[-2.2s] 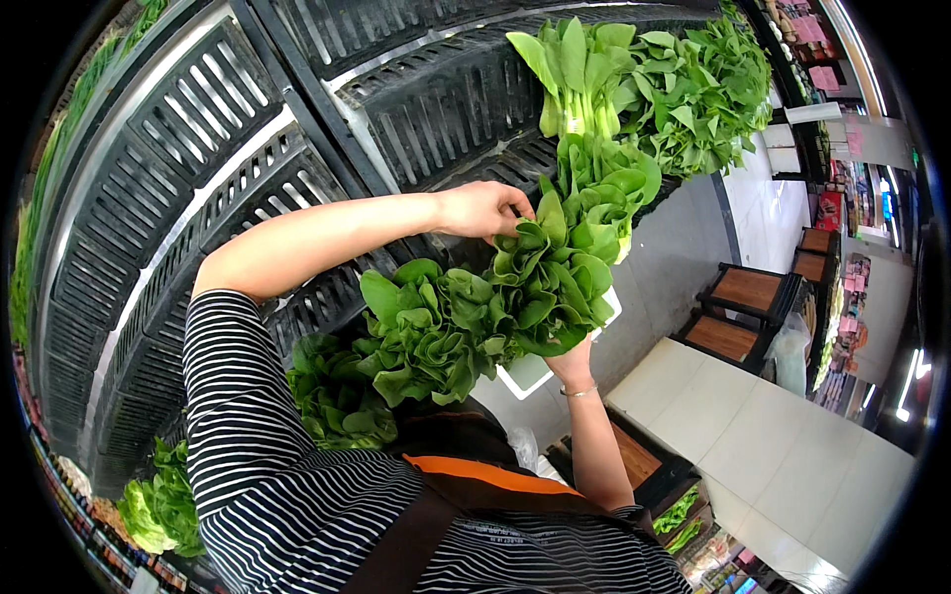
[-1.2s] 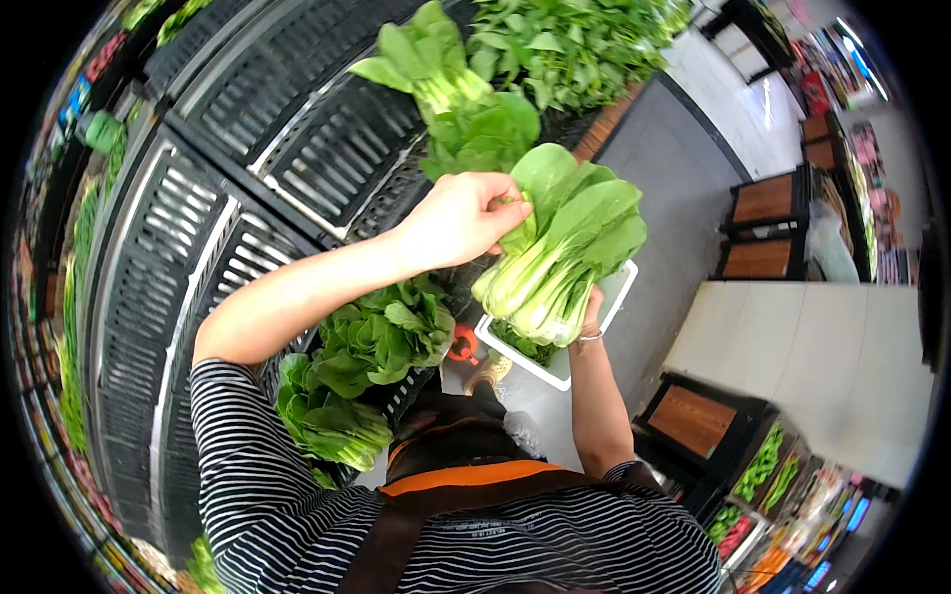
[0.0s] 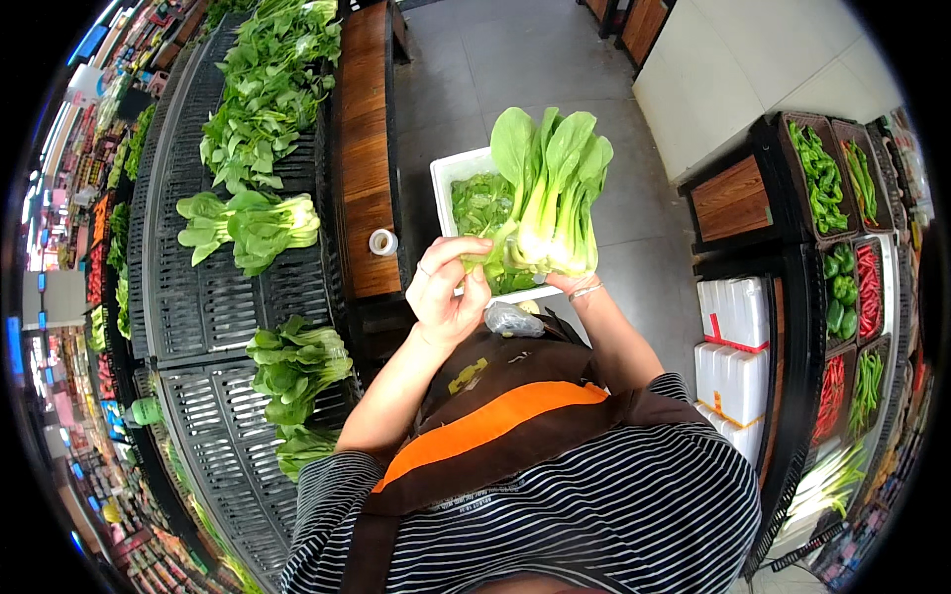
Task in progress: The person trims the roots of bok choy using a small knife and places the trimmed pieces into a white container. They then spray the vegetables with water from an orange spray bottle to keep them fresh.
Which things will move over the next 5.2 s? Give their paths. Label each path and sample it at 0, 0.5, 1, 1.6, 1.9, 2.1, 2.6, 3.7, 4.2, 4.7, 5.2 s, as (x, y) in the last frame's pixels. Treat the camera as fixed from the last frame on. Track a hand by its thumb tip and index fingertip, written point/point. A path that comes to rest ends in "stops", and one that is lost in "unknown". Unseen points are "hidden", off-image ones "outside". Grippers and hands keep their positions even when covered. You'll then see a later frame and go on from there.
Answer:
bunch of bok choy: (553, 196) (601, 187) (557, 179) (485, 289) (477, 306) (485, 337) (480, 347) (481, 339) (475, 340) (425, 330) (414, 327)
small black knife: hidden hidden hidden (582, 177) (527, 206) (458, 294) (472, 325) (451, 177) (500, 151) (489, 171) (410, 259)
pale bok choy leaf: (490, 255) (483, 167) hidden hidden hidden hidden hidden hidden hidden hidden hidden
broad bok choy leaf: hidden hidden hidden hidden hidden hidden hidden (460, 230) (480, 185) hidden hidden
left hand: (468, 252)/(462, 252) (495, 172)/(477, 161) (470, 226)/(546, 233) (414, 262)/(442, 241) (401, 295)/(436, 263) (410, 308)/(441, 260) (409, 315)/(440, 262) (411, 314)/(442, 262) (405, 322)/(436, 271) (437, 308)/(438, 279) (444, 302)/(445, 277)
right hand: (574, 210)/(543, 196) (610, 209)/(580, 199) (598, 193)/(565, 168) (564, 213)/(556, 195) (504, 242)/(491, 227) (479, 321)/(440, 303) (474, 338)/(459, 321) (445, 198)/(457, 195) (482, 164)/(487, 169) (478, 192)/(473, 196) (402, 281)/(384, 272)

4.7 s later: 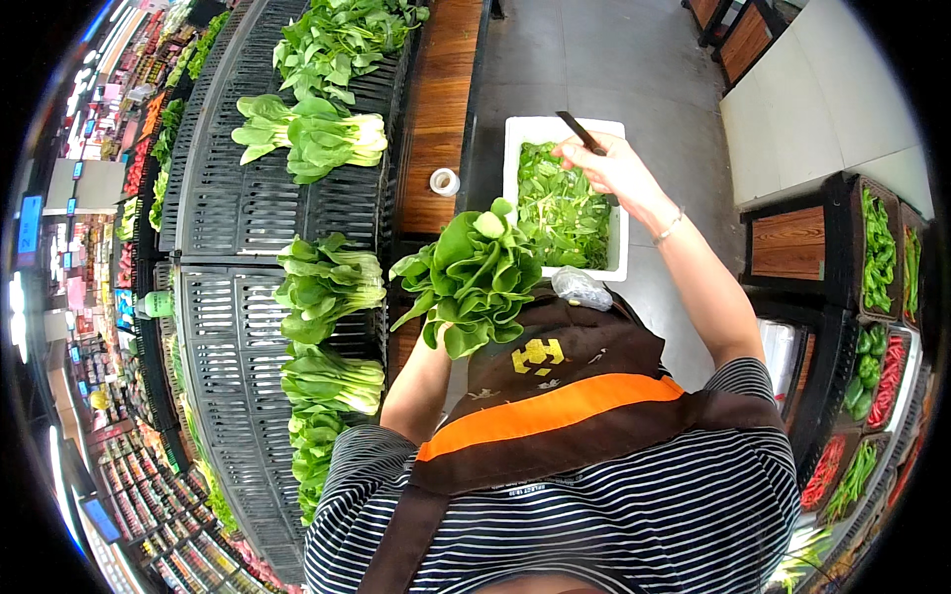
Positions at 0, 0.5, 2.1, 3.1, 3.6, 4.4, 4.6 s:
bunch of bok choy: (471, 278) (460, 273) (464, 252) (494, 239) (487, 241) (452, 239) (449, 235)
small black knife: (581, 134) (489, 194) hidden (545, 184) (546, 190) (577, 141) (565, 165)
left hand: (490, 259)/(496, 230) (499, 254)/(504, 230) (446, 245)/(495, 234) (438, 255)/(471, 223) (444, 248)/(482, 222) (427, 253)/(479, 227) (426, 249)/(475, 219)
right hand: (566, 151)/(558, 154) (476, 215)/(457, 201) (548, 136)/(545, 123) (518, 225)/(532, 175) (525, 208)/(535, 199) (541, 168)/(544, 157) (497, 236)/(509, 215)

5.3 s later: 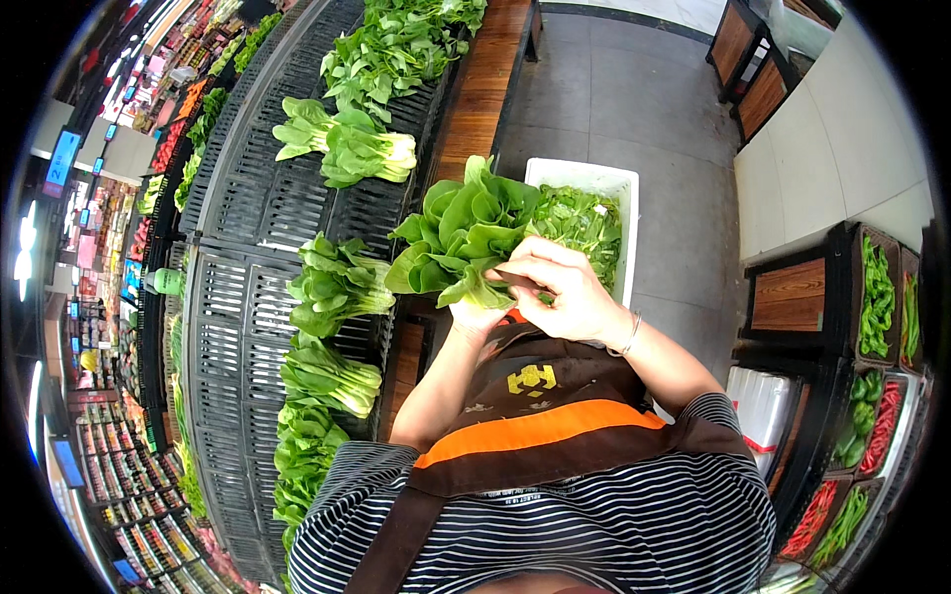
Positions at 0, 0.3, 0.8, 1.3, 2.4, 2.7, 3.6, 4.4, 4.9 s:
bunch of bok choy: (465, 238) (467, 236) (476, 240) (497, 240) (489, 247) (475, 247) (324, 198) (339, 205) (350, 213)
small black knife: (517, 279) (518, 270) (534, 284) (551, 293) (623, 160) (628, 172) (649, 216) (621, 202) (547, 256)
left hand: (452, 254)/(490, 232) (456, 245)/(501, 225) (462, 241)/(499, 224) (453, 233)/(487, 210) (436, 272)/(449, 244) (434, 276)/(441, 243) (347, 229)/(349, 202) (378, 229)/(395, 192) (495, 270)/(507, 262)
right hand: (518, 287)/(498, 269) (534, 260)/(501, 248) (530, 263)/(528, 248) (557, 270)/(546, 260) (602, 182)/(608, 176) (602, 181)/(606, 182) (629, 218)/(631, 228) (603, 210)/(603, 216) (553, 256)/(537, 263)

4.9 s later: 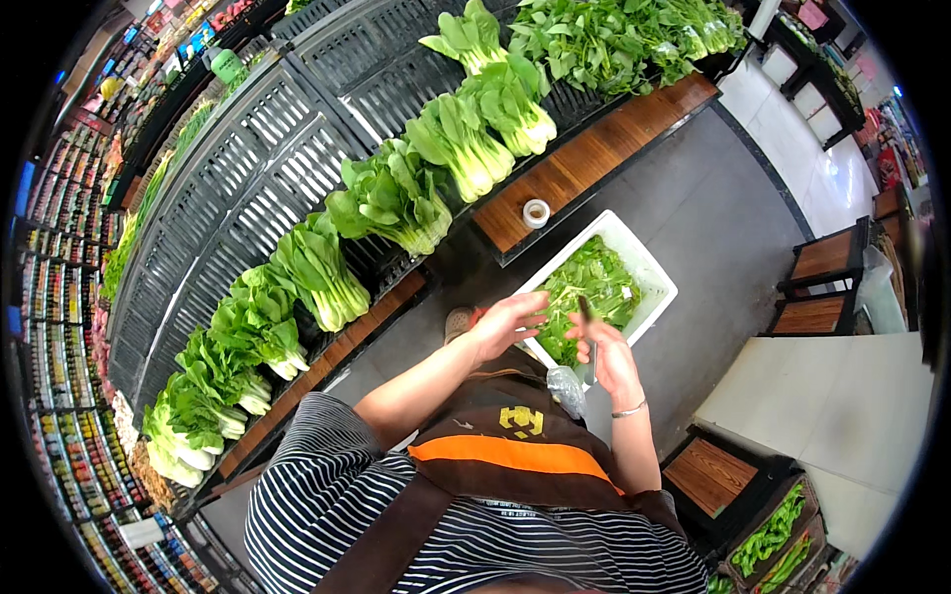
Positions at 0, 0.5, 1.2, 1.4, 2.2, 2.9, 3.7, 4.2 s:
small black knife: (587, 319) (590, 337) (520, 369) (489, 378) hidden hidden hidden hidden
left hand: (539, 297)/(549, 295) (576, 305)/(580, 297) (512, 417)/(503, 363) (468, 421)/(459, 374) (390, 467)/(392, 453) (408, 449)/(408, 440) (449, 438)/(446, 422) (456, 439)/(452, 423)
right hand: (592, 325)/(574, 318) (592, 356)/(578, 359) (541, 355)/(524, 332) (503, 362)/(485, 344) (431, 480)/(431, 472) (521, 385)/(533, 391) (505, 400)/(508, 385) (520, 361)/(527, 351)

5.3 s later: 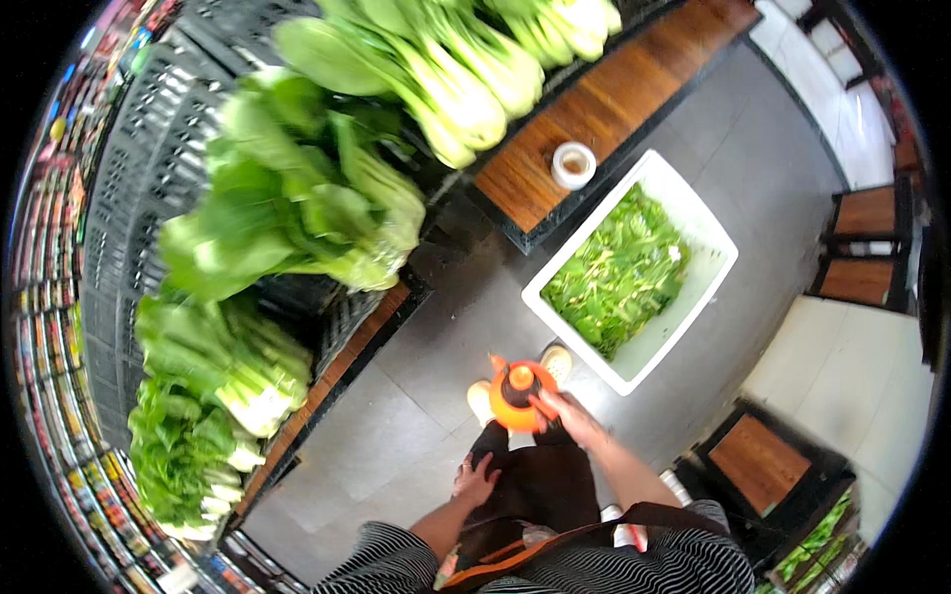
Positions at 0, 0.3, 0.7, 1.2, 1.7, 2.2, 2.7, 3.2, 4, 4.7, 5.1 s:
orange spray bottle: (522, 395) (569, 539) outside outside (126, 518) (113, 501) hidden hidden (42, 331) hidden hidden
left hand: (494, 475)/(484, 458) (479, 446)/(469, 432) (437, 471)/(427, 442) unknown
right hand: (538, 390)/(532, 411) (630, 530)/(608, 548) unknown

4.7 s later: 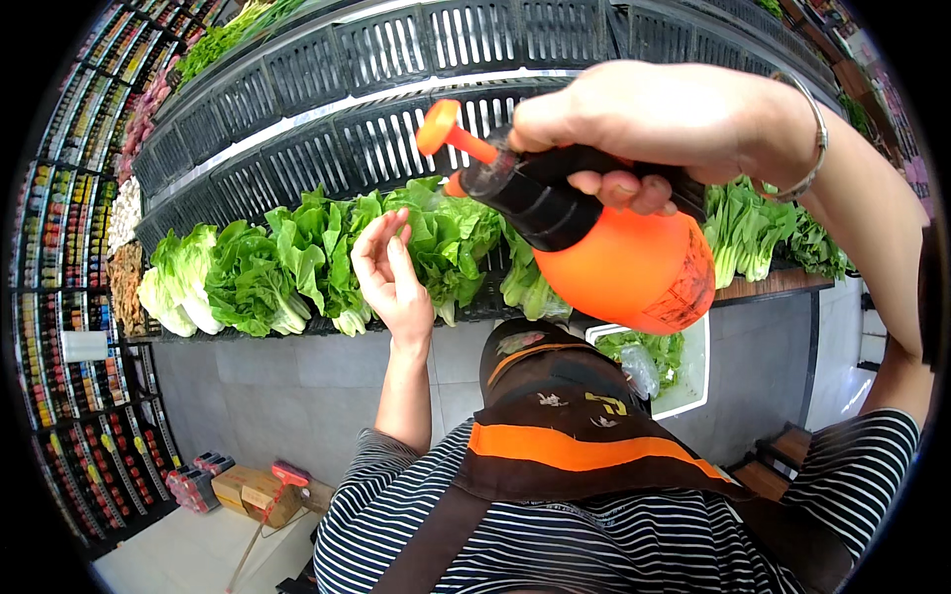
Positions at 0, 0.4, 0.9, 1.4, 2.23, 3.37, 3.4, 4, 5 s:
orange spray bottle: (609, 252) (713, 224) (699, 249) (766, 247) (741, 279) (783, 278) (786, 281) (785, 279) (813, 312)
left hand: (394, 242)/(382, 221) (499, 232)/(496, 208) (505, 216)/(506, 192) (540, 212)/(539, 187) (656, 253)/(660, 224) (666, 259)/(675, 234) (666, 257)/(675, 233) (730, 306)/(693, 276) (724, 275)/(705, 258)
right hand: (524, 144)/(595, 186) (662, 127)/(693, 158) (663, 177)/(695, 212) (756, 156)/(772, 194) (765, 210)/(778, 242) (804, 193)/(812, 217) (808, 194)/(815, 218) (805, 189)/(816, 214) (843, 249)/(844, 277)

